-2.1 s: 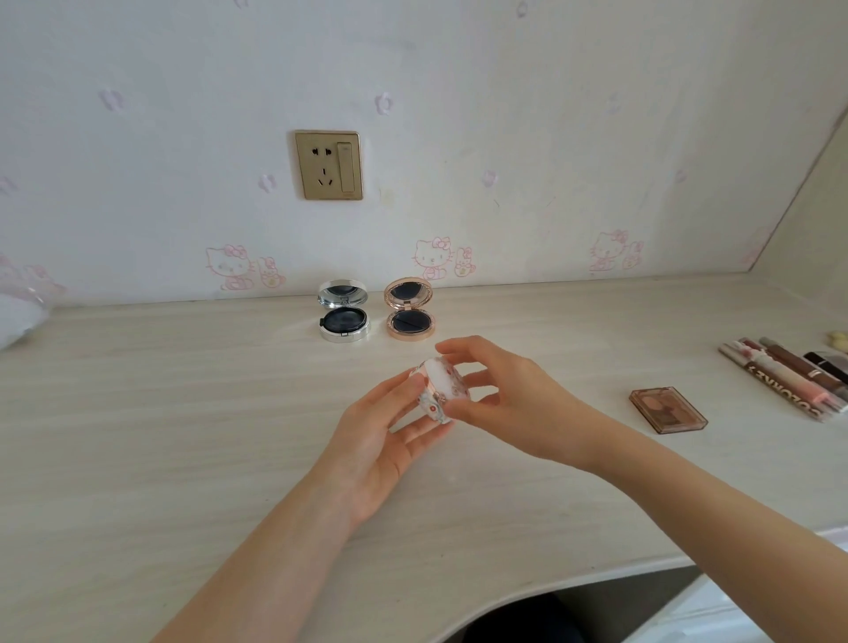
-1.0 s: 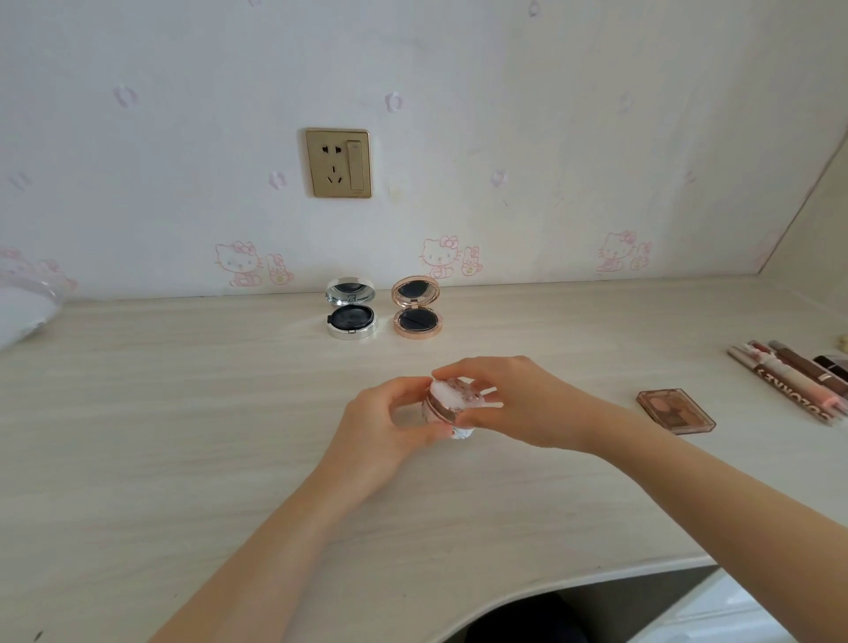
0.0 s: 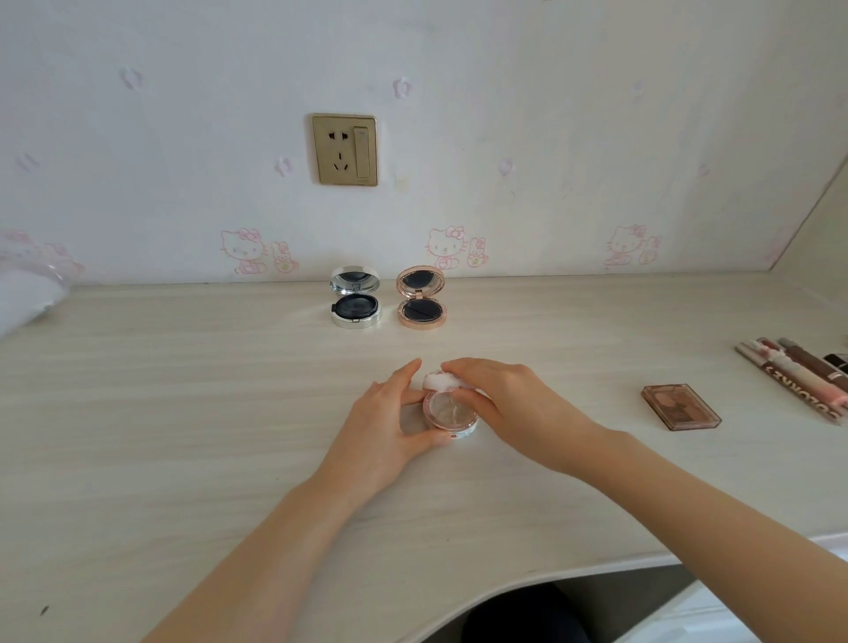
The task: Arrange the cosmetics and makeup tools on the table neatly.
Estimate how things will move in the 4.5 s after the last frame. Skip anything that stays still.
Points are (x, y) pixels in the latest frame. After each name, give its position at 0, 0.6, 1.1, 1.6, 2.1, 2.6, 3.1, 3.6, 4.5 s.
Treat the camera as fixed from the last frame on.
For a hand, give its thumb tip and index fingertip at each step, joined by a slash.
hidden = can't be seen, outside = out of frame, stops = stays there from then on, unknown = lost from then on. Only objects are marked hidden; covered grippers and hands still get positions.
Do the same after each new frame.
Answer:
small round white floral compact: (449, 407) (449, 403) (450, 402) (449, 401) (455, 393) (489, 339) (481, 304) stops
left hand: (452, 433)/(420, 354) (452, 433)/(415, 352) (461, 435)/(419, 361) (459, 433)/(429, 367) (463, 425)/(452, 392) (485, 356)/(485, 340) (489, 342)/(470, 327) (484, 337)/(472, 307) (623, 387)/(617, 367)
right hand: (454, 387)/(441, 372) (454, 366)/(441, 355) (476, 421)/(484, 369) (458, 423)/(474, 352) (464, 413)/(484, 353) (484, 352)/(518, 301) (478, 317)/(499, 282) (476, 309)/(502, 279) (717, 394)/(707, 379)

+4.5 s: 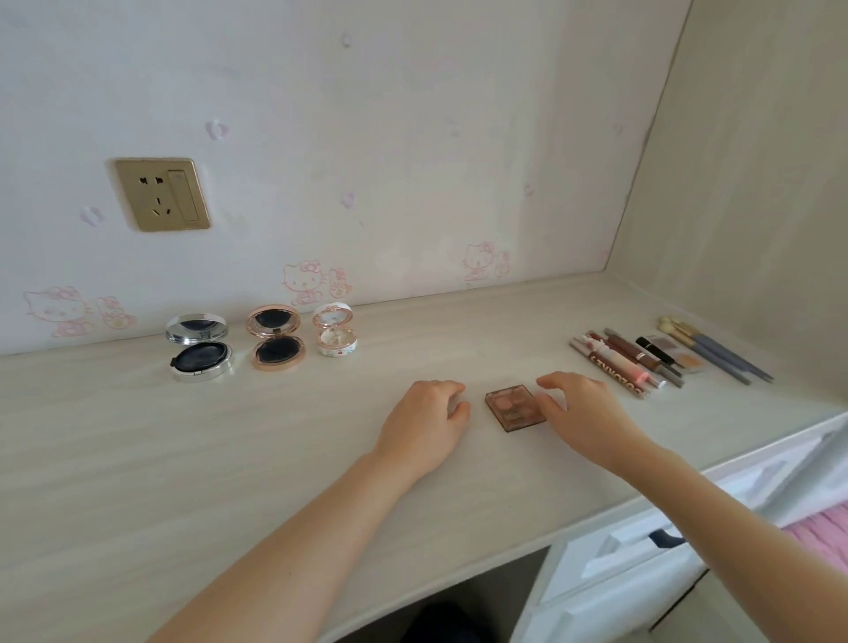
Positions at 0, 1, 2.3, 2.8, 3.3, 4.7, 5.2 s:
brown four-shade eyeshadow palette: (515, 407) (499, 408) (275, 458) (271, 443) (268, 444) (307, 464) (308, 463)
left hand: (463, 399)/(462, 379) (488, 416)/(484, 389) (259, 455)/(262, 441) (240, 433)/(281, 424) (237, 438)/(282, 432) (291, 490)/(297, 460) (291, 490)/(296, 461)
right hand: (541, 391)/(538, 378) (510, 405)/(519, 395) (248, 504)/(259, 408) (246, 478)/(254, 403) (259, 460)/(256, 403) (312, 419)/(300, 431) (319, 412)/(301, 430)

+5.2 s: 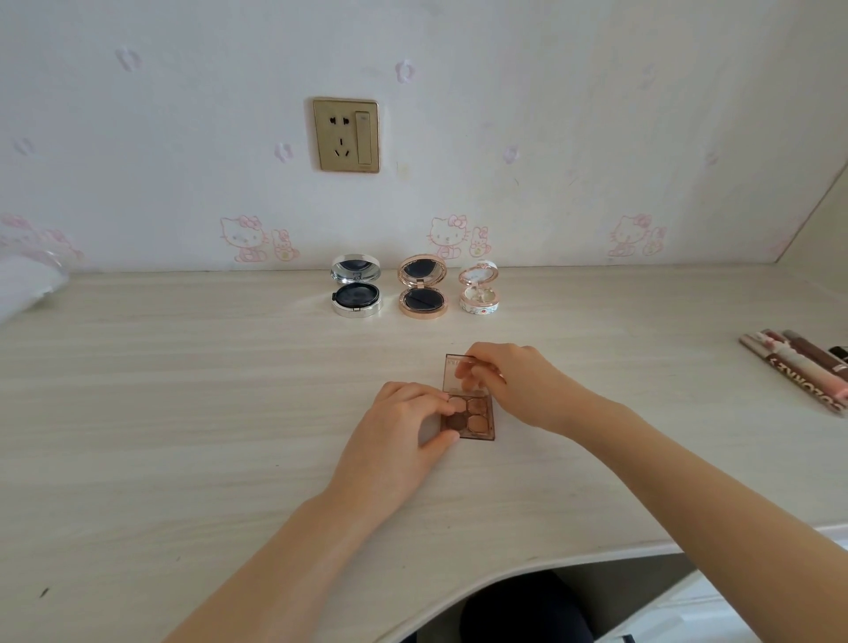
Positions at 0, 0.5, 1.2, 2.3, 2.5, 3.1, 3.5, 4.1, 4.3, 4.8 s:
brown four-shade eyeshadow palette: (469, 410) (469, 409) (436, 385) (351, 337) stops
left hand: (456, 431)/(461, 405) (454, 433)/(461, 407) (423, 402)/(426, 395) (330, 355)/(340, 336) (327, 355)/(340, 337) (396, 377)/(408, 354) (572, 393)/(584, 370) (742, 393)/(743, 370) (747, 373)/(742, 350) (780, 331)/(774, 321)
right hand: (481, 364)/(461, 378) (504, 400)/(505, 361) (459, 409)/(455, 380) (371, 351)/(372, 329) (371, 348)/(369, 325) (486, 376)/(476, 341) (658, 409)/(647, 366) (828, 410)/(822, 378) (838, 406)/(831, 381) outside

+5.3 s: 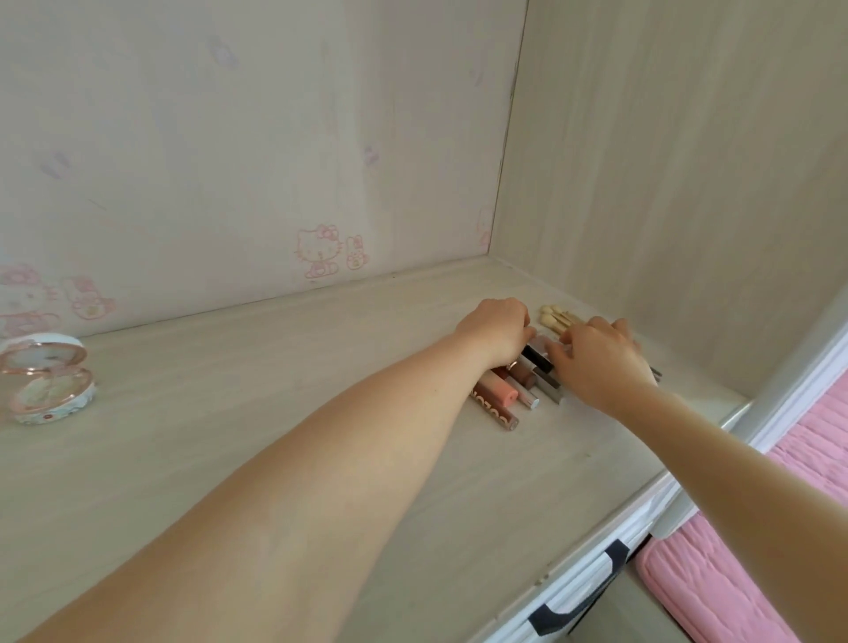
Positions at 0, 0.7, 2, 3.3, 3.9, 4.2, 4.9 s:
mauve single eyeshadow in clear case: hidden (548, 327) outside outside outside outside outside
left hand: (530, 327)/(520, 332) (540, 324)/(536, 315) outside/(57, 574) outside outside outside outside
right hand: (553, 337)/(569, 350) (559, 322)/(566, 327) (78, 547)/(48, 558) outside outside outside outside

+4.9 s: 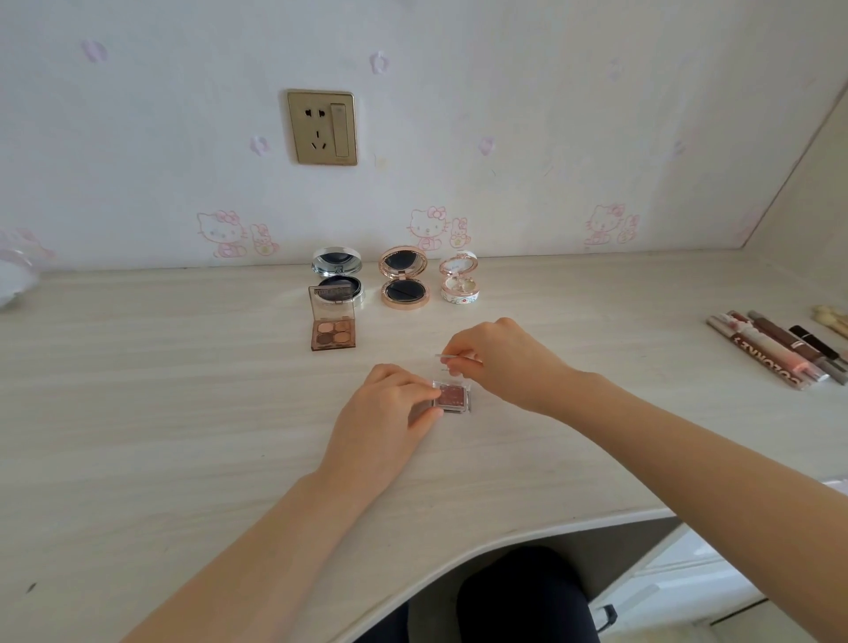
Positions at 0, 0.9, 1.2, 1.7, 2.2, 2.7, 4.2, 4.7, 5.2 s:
mauve single eyeshadow in clear case: (452, 395) (451, 393) (439, 366) (416, 335) (415, 331) hidden hidden hidden hidden
left hand: (440, 407)/(441, 388) (440, 399)/(439, 391) (426, 368)/(426, 366) (399, 355)/(394, 354) (399, 345)/(394, 345) (441, 366)/(442, 358) outside/(838, 327) outside outside
right hand: (450, 358)/(448, 367) (466, 406)/(465, 384) (456, 372)/(451, 355) (433, 337)/(428, 328) (430, 336)/(429, 318) (507, 356)/(503, 329) outside outside outside

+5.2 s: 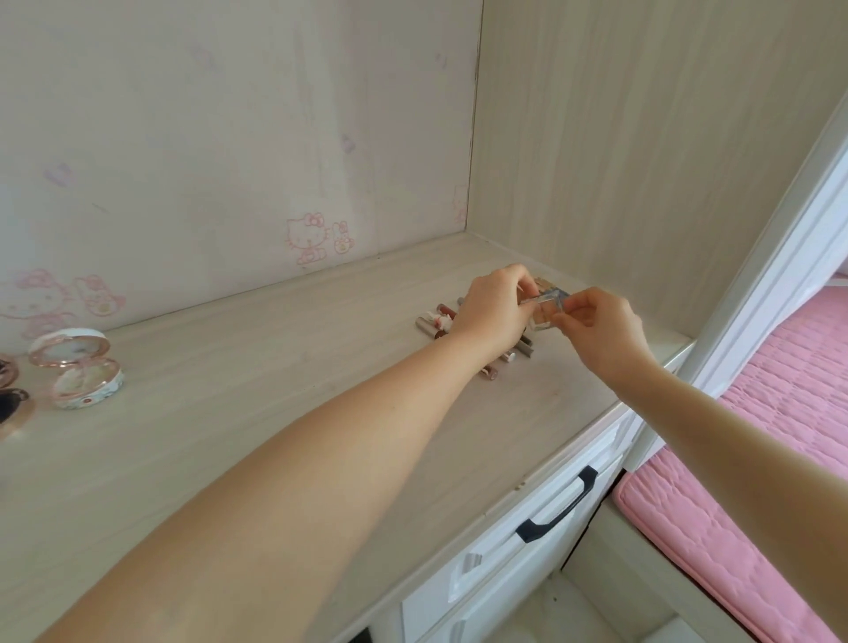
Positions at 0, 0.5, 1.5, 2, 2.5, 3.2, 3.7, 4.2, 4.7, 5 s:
orange single eyeshadow in clear case: (543, 312) (430, 366) (44, 524) outside outside (2, 588) (36, 591) (33, 594) (28, 593) (39, 587)
left hand: (536, 299)/(535, 295) (420, 356)/(421, 353) (10, 510)/(101, 488) outside/(31, 561) outside/(0, 578) outside (30, 613)/(40, 582) (26, 617)/(34, 584) (26, 610)/(38, 574) (24, 605)/(46, 565)
right hand: (555, 309)/(562, 306) (442, 368)/(438, 323) (42, 572)/(114, 455) outside outside (37, 516)/(35, 514) (29, 527)/(57, 526) (45, 525)/(29, 514) (79, 594)/(109, 511) (90, 594)/(100, 551)

